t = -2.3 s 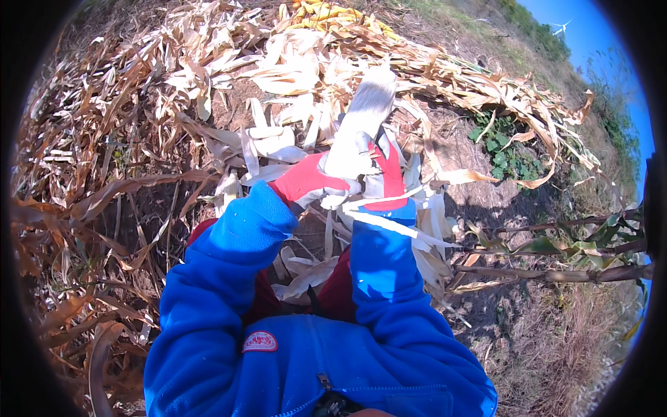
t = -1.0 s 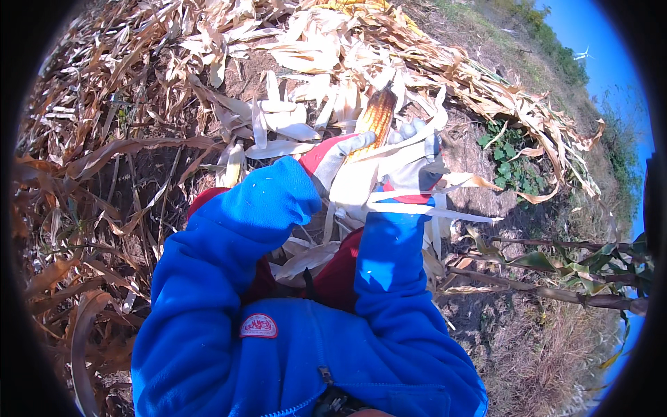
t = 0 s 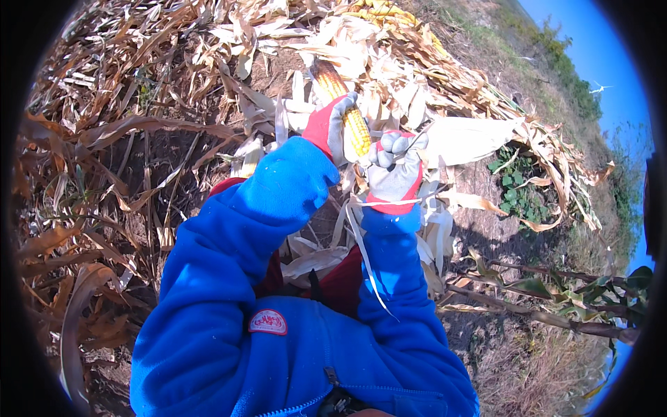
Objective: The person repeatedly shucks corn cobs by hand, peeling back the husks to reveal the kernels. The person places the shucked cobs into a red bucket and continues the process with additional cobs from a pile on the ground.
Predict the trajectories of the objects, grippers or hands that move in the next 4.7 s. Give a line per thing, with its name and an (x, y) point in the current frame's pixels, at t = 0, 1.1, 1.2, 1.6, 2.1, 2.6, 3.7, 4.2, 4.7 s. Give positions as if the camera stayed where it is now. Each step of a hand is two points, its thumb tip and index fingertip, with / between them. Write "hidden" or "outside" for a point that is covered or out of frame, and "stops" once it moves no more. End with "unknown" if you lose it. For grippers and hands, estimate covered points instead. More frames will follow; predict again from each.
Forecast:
yellow corn ear with husk: (343, 111) (340, 113) (340, 114) (364, 109) (336, 119) (342, 124) (380, 153) (461, 177) (451, 162)
left hand: (345, 98)/(357, 100) (325, 64)/(334, 70) (319, 65)/(328, 73) (298, 57)/(327, 64) (308, 61)/(324, 68) (313, 53)/(340, 60) (294, 65)/(321, 72) (280, 52)/(300, 61) (403, 143)/(409, 168)
right hand: (424, 143)/(398, 147) (331, 159)/(362, 129) (328, 165)/(355, 133) (351, 158)/(357, 141) (326, 175)/(340, 144) (342, 181)/(327, 169) (385, 141)/(375, 134) (477, 176)/(470, 166) (422, 156)/(456, 145)

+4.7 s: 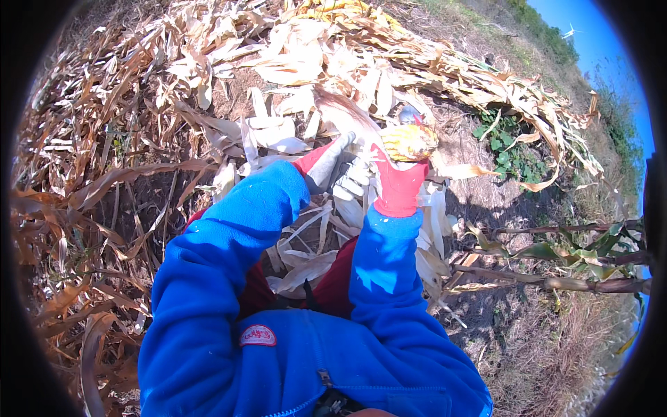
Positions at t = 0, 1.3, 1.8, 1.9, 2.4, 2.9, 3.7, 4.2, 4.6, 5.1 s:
yellow corn ear with husk: (407, 142) (324, 187) (386, 170) (387, 164) (369, 151) (319, 138) (299, 165) (311, 157) (315, 173) (329, 183)
left hand: (354, 135)/(369, 158) (214, 85)/(225, 83) (189, 87)/(200, 81) (235, 83)/(240, 81) (303, 158)/(291, 146) (332, 128)/(336, 126) (310, 167)/(327, 140) (334, 146)/(336, 131) (341, 160)/(342, 144) (346, 158)/(355, 152)
right hand: (373, 144)/(408, 122) (330, 225)/(331, 188) (375, 192)/(380, 170) (376, 178)/(375, 160) (374, 148)/(349, 146) (310, 174)/(338, 143) (395, 97)/(357, 88) (401, 113)/(378, 94) (398, 117)/(373, 112) (431, 127)/(420, 122)

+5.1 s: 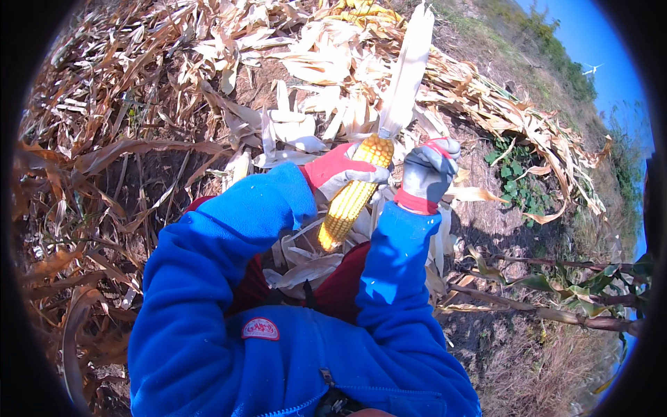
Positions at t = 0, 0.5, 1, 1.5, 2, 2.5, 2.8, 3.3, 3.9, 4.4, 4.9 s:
yellow corn ear with husk: (355, 190) (316, 134) (327, 118) (336, 136) (333, 153) (311, 137) (347, 154) (375, 167) (401, 201) (371, 205) (355, 201)
left hand: (378, 168)/(384, 163) (320, 82)/(333, 90) (338, 137)/(323, 108) (340, 158)/(336, 117) (344, 171)/(346, 140) (343, 123)/(326, 102) (356, 172)/(353, 144) (358, 192)/(353, 163) (388, 234)/(390, 209) (380, 210)/(380, 205) (353, 226)/(351, 199)
right hand: (458, 151)/(448, 144) (333, 138)/(307, 145) (399, 126)/(379, 120) (433, 138)/(425, 129) (446, 142)/(435, 126) (410, 130)/(402, 120) (369, 124)/(353, 125) (442, 141)/(430, 132) (494, 179)/(474, 187) (471, 158)/(452, 168) (342, 194)/(332, 194)

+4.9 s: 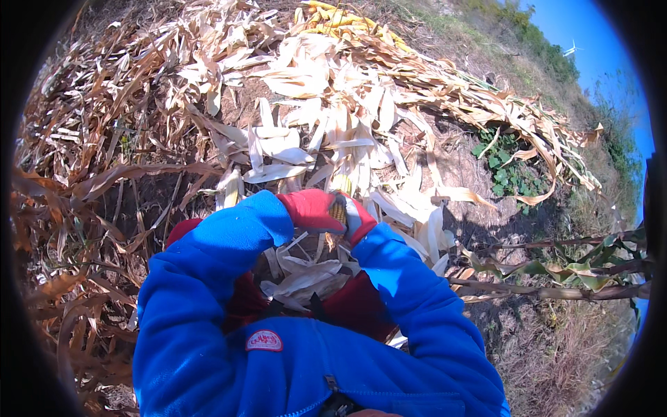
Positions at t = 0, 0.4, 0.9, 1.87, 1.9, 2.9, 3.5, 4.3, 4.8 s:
yellow corn ear with husk: (340, 203) (375, 59) hidden hidden hidden hidden hidden hidden hidden
corn ear in yellowish husk: (231, 190) (231, 190) (231, 190) (231, 190) (231, 190) (233, 205) (248, 180) (270, 222) (270, 222)
corn ear in white husk: hidden hidden hidden hidden hidden hidden hidden (287, 156) (255, 151)
greenish corn stalk piece: hidden hidden hidden hidden hidden hidden hidden (212, 151) (243, 155)
left hand: (339, 226)/(336, 202) (275, 144)/(271, 123) (199, 141)/(207, 128) (148, 128)/(160, 122) (147, 128)/(159, 122) (175, 131)/(184, 124) (210, 102)/(219, 96) (173, 116)/(185, 108) (210, 118)/(209, 113)
right hand: (328, 198)/(319, 200) (357, 80)/(343, 80) (270, 202)/(265, 203) (266, 221)/(272, 212) (274, 212)/(280, 205) (251, 233)/(264, 210) (278, 194)/(271, 193) (291, 171)/(296, 163) (276, 182)/(287, 164)

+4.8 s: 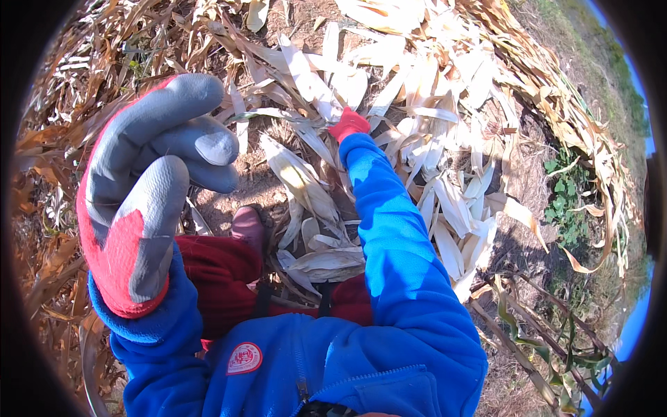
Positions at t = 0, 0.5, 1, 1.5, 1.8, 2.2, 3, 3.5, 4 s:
corn ear in white husk: (312, 83) (409, 86) (393, 219) (350, 122) (334, 102) (415, 147) (402, 112) (419, 155) (421, 121)
greenish corn stalk piece: (287, 117) (316, 152) (372, 177) (404, 193) (375, 175) (344, 156) (288, 125) stops
left hand: (159, 162)/(196, 85) (212, 145)/(260, 88) (345, 239)/(379, 188) (284, 83)/(351, 87) (328, 107)/(374, 84) (419, 161)/(420, 133) (398, 188)/(390, 133) (408, 240)/(408, 160) (428, 212)/(424, 178)
right hand: (328, 129)/(349, 111) (403, 134)/(413, 114) (427, 244)/(438, 200) (476, 199)/(478, 184) (543, 214)/(543, 191) (399, 228)/(379, 187) (386, 226)/(429, 181) (430, 198)/(423, 182) (450, 216)/(430, 213)

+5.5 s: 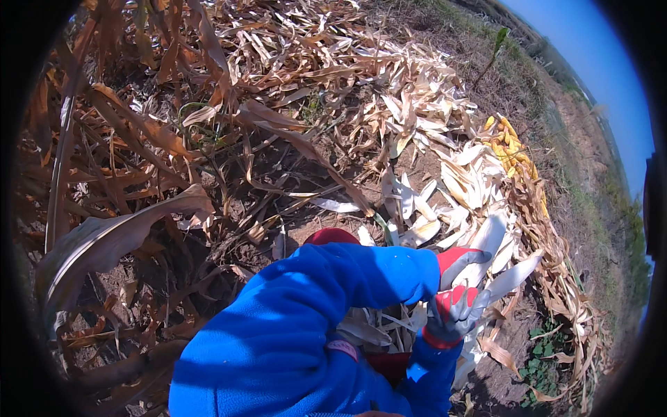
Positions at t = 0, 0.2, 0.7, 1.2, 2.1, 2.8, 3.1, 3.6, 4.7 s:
corn ear in white husk: (477, 255) (473, 221) (483, 252) (481, 287) (467, 284) (445, 245) (444, 251) (470, 247) (452, 231)
left hand: (482, 264)/(483, 262) (479, 230)/(478, 239) (481, 245)/(481, 259) (462, 302)/(465, 291) (469, 261)/(480, 277) (453, 241)/(456, 241) (458, 244)/(462, 247) (477, 234)/(480, 247) (467, 240)/(467, 244)
right hand: (482, 299)/(474, 310) (529, 303)/(515, 302) (509, 283)/(494, 264) (494, 288)/(482, 274) (494, 292)/(493, 289) (472, 305)/(485, 263) (480, 285)/(466, 278) (495, 282)/(469, 258) (492, 287)/(491, 268)

